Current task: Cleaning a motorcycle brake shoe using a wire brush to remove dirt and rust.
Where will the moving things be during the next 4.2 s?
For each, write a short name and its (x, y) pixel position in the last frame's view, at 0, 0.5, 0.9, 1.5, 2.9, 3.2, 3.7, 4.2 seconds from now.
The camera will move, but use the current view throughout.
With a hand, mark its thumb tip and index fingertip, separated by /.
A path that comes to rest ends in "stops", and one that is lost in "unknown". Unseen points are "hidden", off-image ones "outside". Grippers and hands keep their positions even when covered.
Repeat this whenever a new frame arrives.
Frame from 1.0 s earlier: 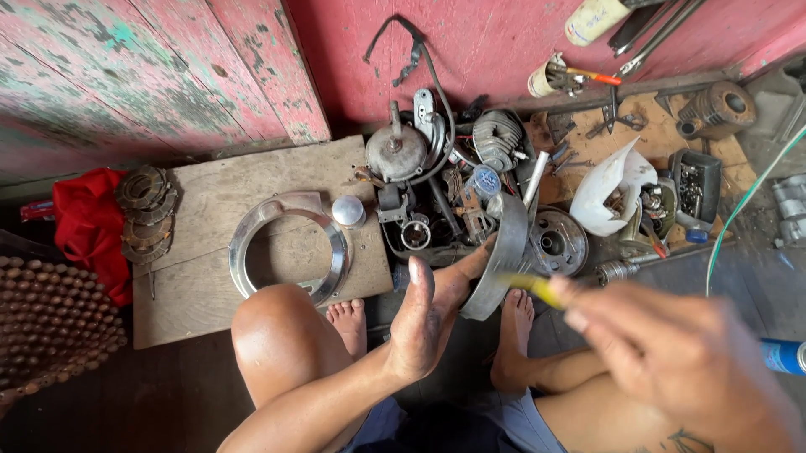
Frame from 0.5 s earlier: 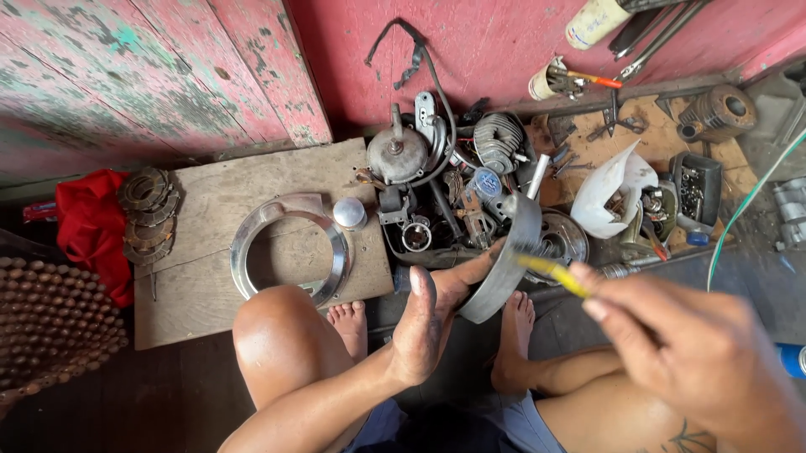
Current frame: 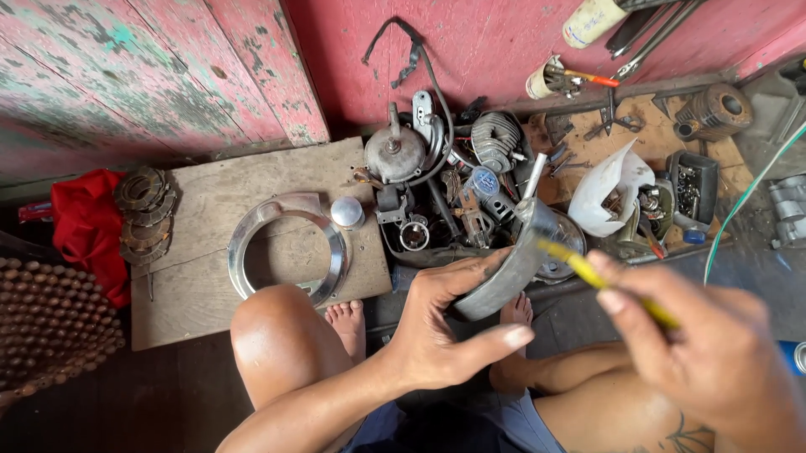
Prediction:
yellow-handled wire brush: (601, 279) (608, 261) (578, 309) (586, 281) (603, 284) (616, 256) (613, 262) (614, 253)
left hand: (532, 330)/(513, 325) (524, 311)/(520, 266) (511, 300)/(520, 262) (514, 302)/(517, 276) (511, 310)/(512, 260) (516, 317)/(516, 275) (504, 316)/(510, 271) (503, 329)/(516, 277)
right hand: (610, 303)/(603, 283) (618, 283)/(612, 258) (595, 331)/(581, 304) (603, 307)/(595, 291) (617, 309)/(607, 287) (624, 278)/(619, 260) (619, 281)/(615, 259) (616, 276)/(611, 260)

